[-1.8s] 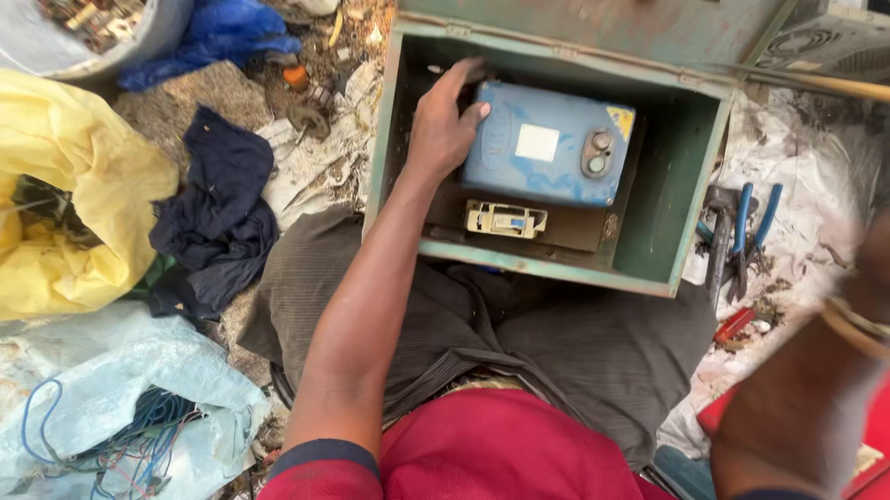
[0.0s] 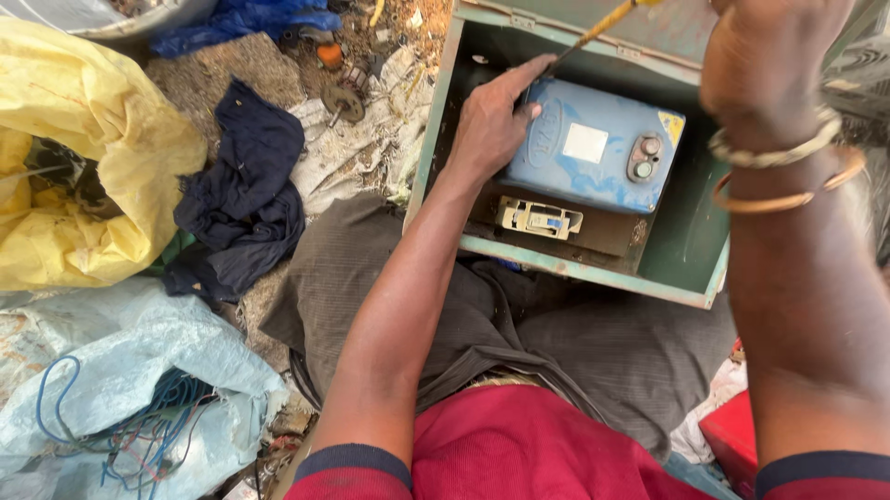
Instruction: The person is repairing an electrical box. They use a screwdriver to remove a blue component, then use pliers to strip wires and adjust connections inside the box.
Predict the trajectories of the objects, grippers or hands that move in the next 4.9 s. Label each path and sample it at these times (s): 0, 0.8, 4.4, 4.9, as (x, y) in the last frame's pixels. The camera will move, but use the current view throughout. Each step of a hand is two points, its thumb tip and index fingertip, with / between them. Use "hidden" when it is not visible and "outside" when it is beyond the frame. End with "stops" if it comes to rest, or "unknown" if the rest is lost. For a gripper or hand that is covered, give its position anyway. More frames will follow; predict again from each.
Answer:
left hand: (543, 108)/(549, 52) (540, 110)/(550, 51) (547, 104)/(539, 57) (556, 76)/(553, 25)

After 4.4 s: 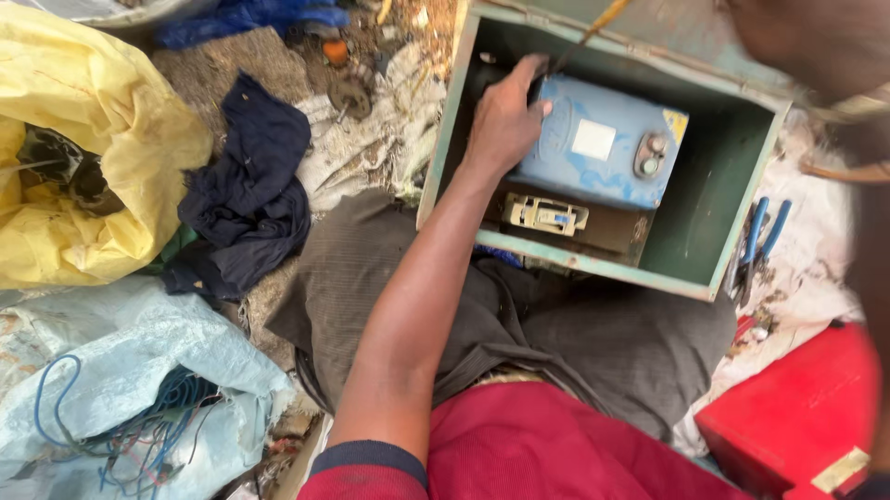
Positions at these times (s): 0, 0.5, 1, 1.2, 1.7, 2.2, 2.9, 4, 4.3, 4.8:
blue metal starter cover with two buttons: (602, 142) (602, 142) (602, 142) (602, 142) (602, 142) (602, 142) (614, 146) (644, 130) (674, 141) (637, 187)
long yellow-handled screwdriver: (608, 15) (616, 22) (608, 22) (601, 17) (602, 20) (680, 32) (718, 268) hidden hidden hidden
left hand: (549, 104)/(541, 57) (560, 76)/(558, 25) (580, 59)/(575, 39) (577, 61)/(546, 37) (548, 95)/(535, 64) (535, 79)/(532, 74) (550, 65)/(527, 62) (578, 28)/(557, 25) (567, 37)/(545, 30) (516, 175)/(476, 108)
right hand: (736, 7)/outside (679, 32)/(664, 3) (622, 7)/outside (573, 26)/(583, 17) (573, 42)/(584, 18) (659, 41)/(671, 14) (733, 283)/(739, 284) (683, 176)/(717, 131) (740, 172)/(682, 145) (708, 232)/(671, 180)

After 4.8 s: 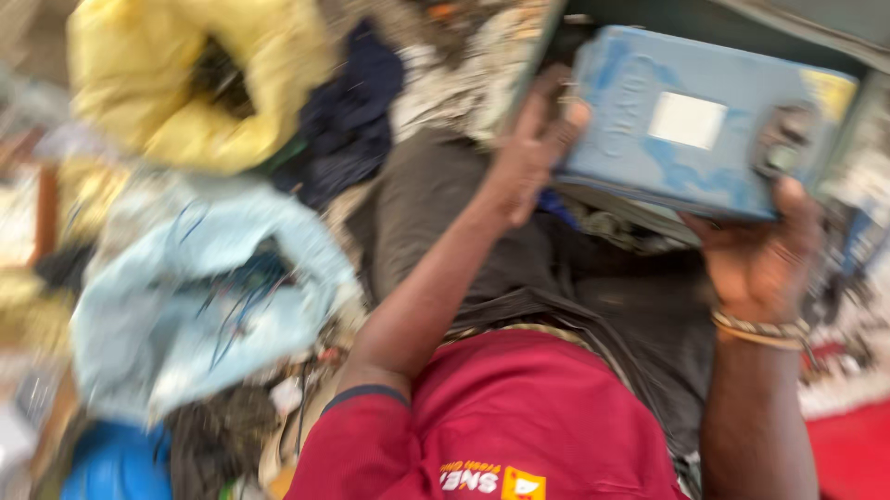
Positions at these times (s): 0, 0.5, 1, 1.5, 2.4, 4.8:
blue metal starter cover with two buttons: (702, 125) (241, 135) (224, 65) (247, 63) stops
long yellow-handled screwdriver: hidden hidden hidden hidden (743, 268) (734, 118)
left hand: (585, 116)/(559, 66) (211, 185)/(196, 174) (158, 52)/(165, 62) (244, 38)/(213, 25) (581, 107)/(595, 62) (621, 71)/(618, 60)
right hand: (778, 190)/(749, 147) (603, 181)/(570, 155) (625, 222)/(589, 207) (688, 227)/(689, 226) (810, 259)/(816, 262) (746, 141)/(814, 100)

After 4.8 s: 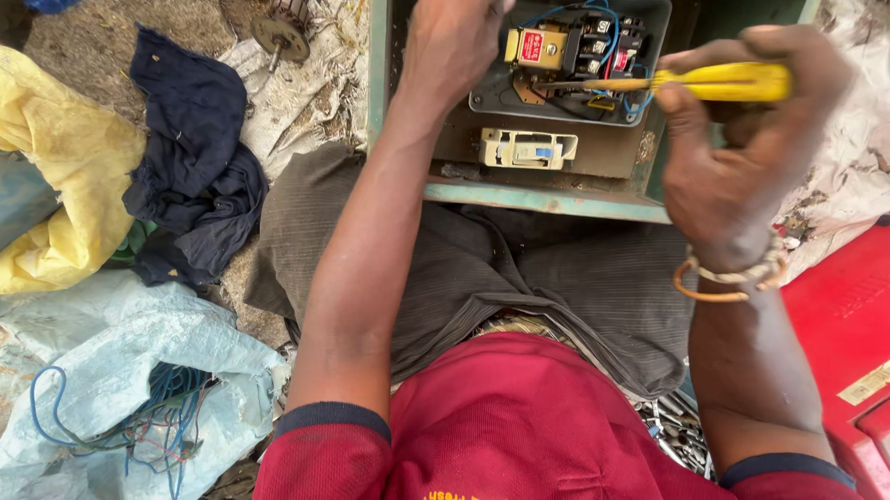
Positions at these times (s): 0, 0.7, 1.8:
long yellow-handled screwdriver: (656, 83) (741, 108) (717, 75)
left hand: (509, 2)/outside (469, 61)/(507, 19) (488, 9)/outside
right hand: (674, 101)/(750, 56) (775, 135)/(806, 115) (741, 112)/(853, 73)

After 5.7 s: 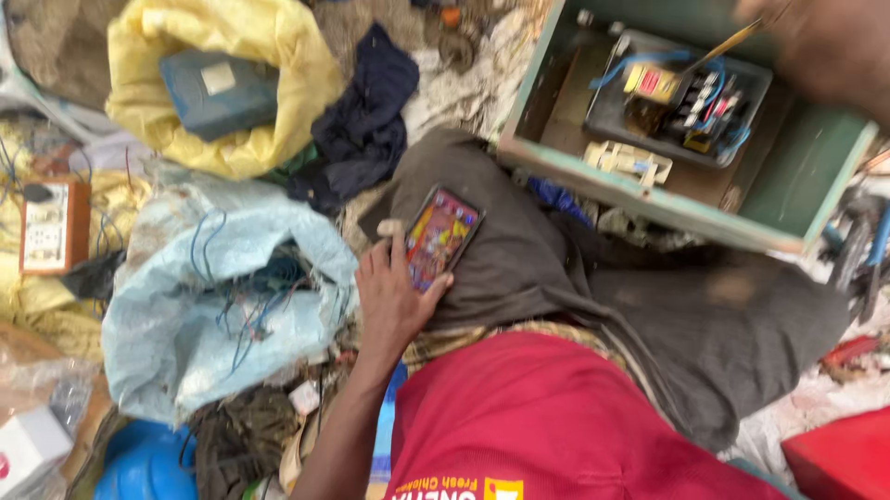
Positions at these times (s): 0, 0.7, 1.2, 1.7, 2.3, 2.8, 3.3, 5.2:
long yellow-handled screwdriver: (733, 42) (736, 41) (738, 41) (745, 46) (730, 52) (719, 57) (726, 69) (701, 41)
smartphone in a dark flip case: (438, 239) (423, 225) (428, 219) (440, 218) (429, 219) (443, 216) (413, 221) hidden
left hand: (442, 278)/(396, 228) (421, 274)/(388, 196) (410, 211)/(391, 191) (423, 212)/(416, 203) (398, 193)/(385, 173) (418, 234)/(408, 232) (718, 102)/(737, 46) (694, 72)/(695, 56)

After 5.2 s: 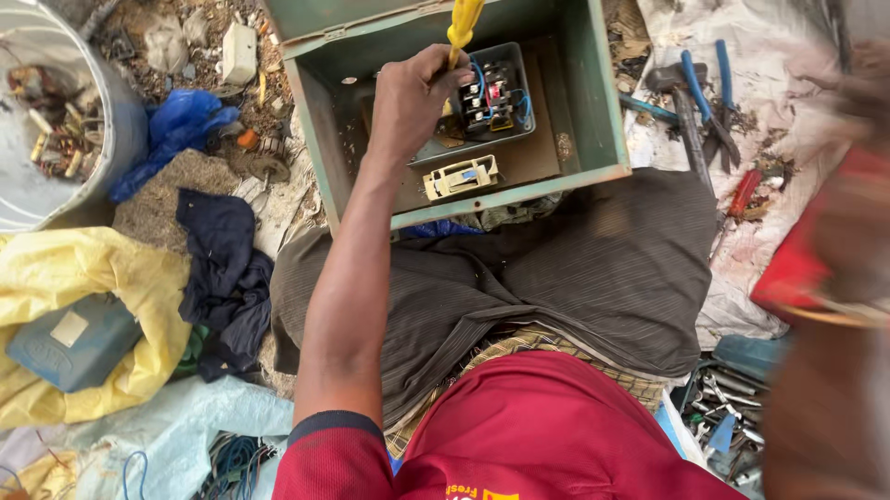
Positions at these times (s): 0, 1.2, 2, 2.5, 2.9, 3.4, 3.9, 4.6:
long yellow-handled screwdriver: (456, 46) (478, 54) (475, 39) (626, 136) (658, 133) (705, 128) (708, 122) hidden
black contactor block with red label: (467, 97) (467, 97) (467, 97) (467, 97) (467, 97) (467, 97) (450, 79) (433, 192)
left hand: (469, 71)/(460, 58) (472, 96)/(472, 75) (455, 111)/(457, 97) (248, 191)/(251, 178) (192, 317)/(154, 322) (421, 134)/(413, 116) (445, 104)/(423, 77) (377, 175)/(414, 150)
right hand: (743, 83)/(751, 67) (482, 63)/(471, 28) (463, 48)/(465, 24) (694, 142)/(697, 137) unknown

